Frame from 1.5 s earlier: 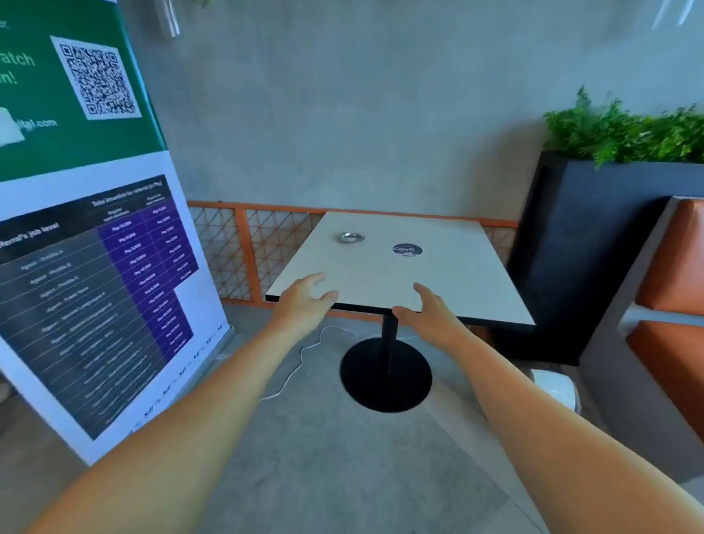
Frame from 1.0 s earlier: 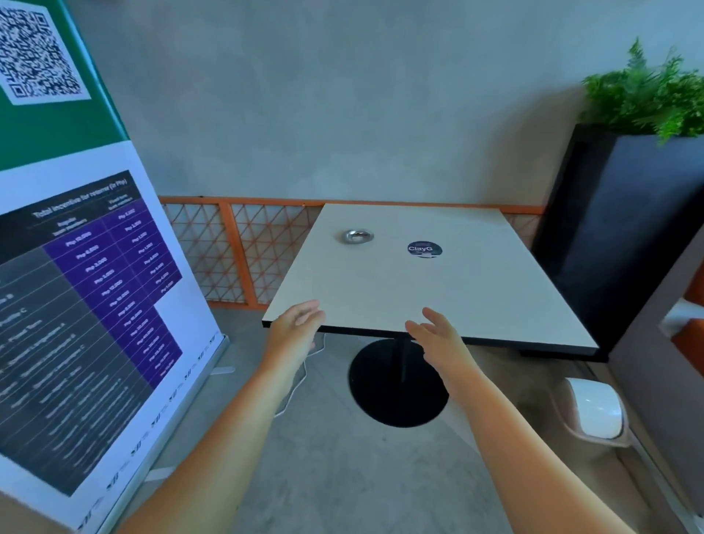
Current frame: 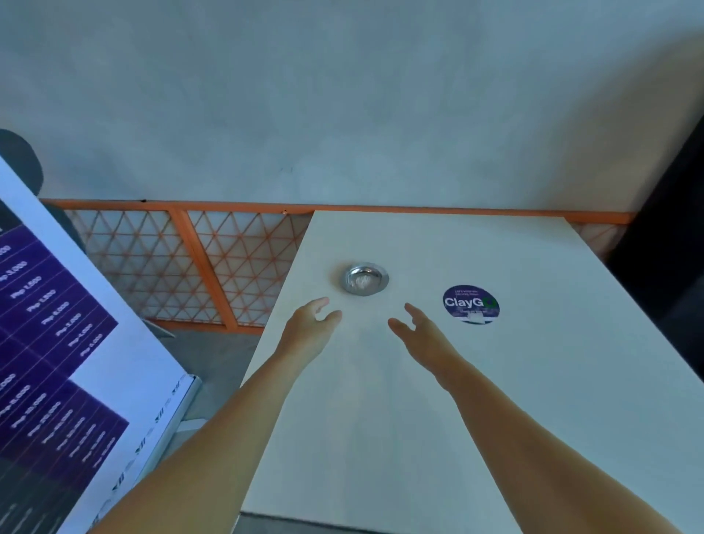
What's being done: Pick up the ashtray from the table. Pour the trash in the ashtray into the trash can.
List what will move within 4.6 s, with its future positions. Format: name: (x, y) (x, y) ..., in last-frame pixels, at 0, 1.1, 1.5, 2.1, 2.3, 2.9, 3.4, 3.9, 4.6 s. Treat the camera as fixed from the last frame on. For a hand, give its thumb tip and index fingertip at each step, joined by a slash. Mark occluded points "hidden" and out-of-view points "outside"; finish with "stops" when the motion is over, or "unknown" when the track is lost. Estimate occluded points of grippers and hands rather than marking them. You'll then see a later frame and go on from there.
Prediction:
round metal ashtray: (364, 280) (364, 278) (365, 282) (378, 271) (401, 267) (550, 319) outside outside outside
left hand: (339, 310)/(327, 296) (343, 272)/(334, 270) (341, 284)/(344, 282) (353, 269)/(357, 266) (373, 262)/(379, 259) (502, 303)/(515, 293) outside outside outside
right hand: (390, 318)/(405, 301) (380, 286)/(391, 280) (377, 292)/(381, 287) (391, 283)/(399, 278) (412, 281)/(422, 277) (568, 346)/(586, 329) outside outside outside

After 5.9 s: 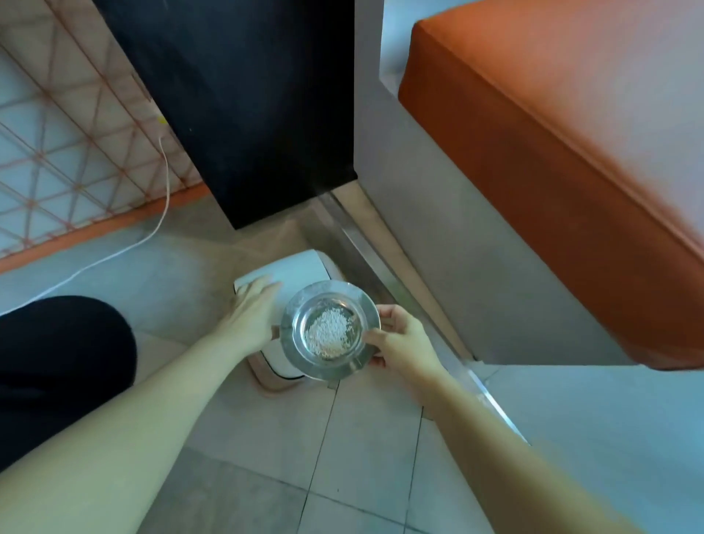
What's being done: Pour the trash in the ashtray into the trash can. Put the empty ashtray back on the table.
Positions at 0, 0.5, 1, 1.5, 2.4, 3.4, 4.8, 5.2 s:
round metal ashtray: (330, 330) (323, 348) (316, 337) (304, 325) (303, 362) (295, 335) hidden hidden
white trash can swing lid: hidden hidden (288, 263) (287, 270) (288, 268) (280, 272) (281, 370) (281, 370)
right hand: (361, 334)/(359, 318) (351, 349)/(349, 331) (343, 337)/(339, 322) (323, 317)/(317, 313) (318, 336)/(308, 337) (313, 313)/(310, 308) unknown

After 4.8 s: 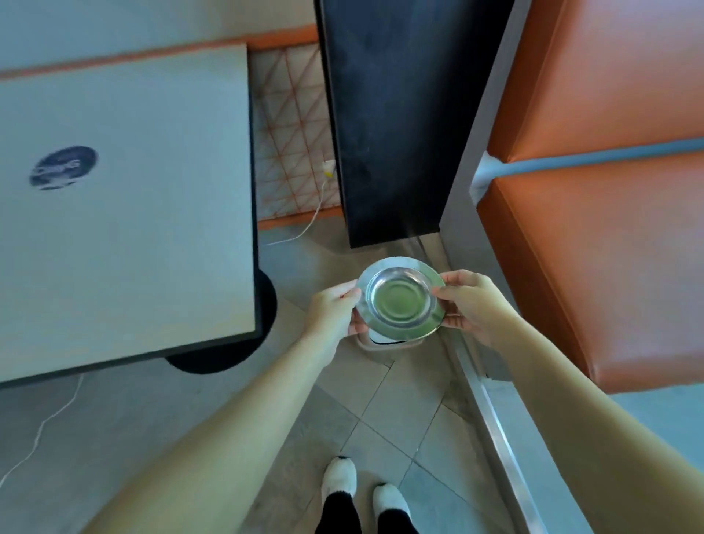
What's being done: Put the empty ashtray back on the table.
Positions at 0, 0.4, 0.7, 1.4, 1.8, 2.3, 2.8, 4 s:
round metal ashtray: (400, 298) (314, 360) outside outside outside outside outside outside
left hand: (356, 292)/(361, 280) (236, 354)/(250, 341) outside outside outside outside outside outside
right hand: (430, 288)/(430, 284) (366, 336)/(355, 325) (82, 416)/(77, 390) outside outside outside outside outside

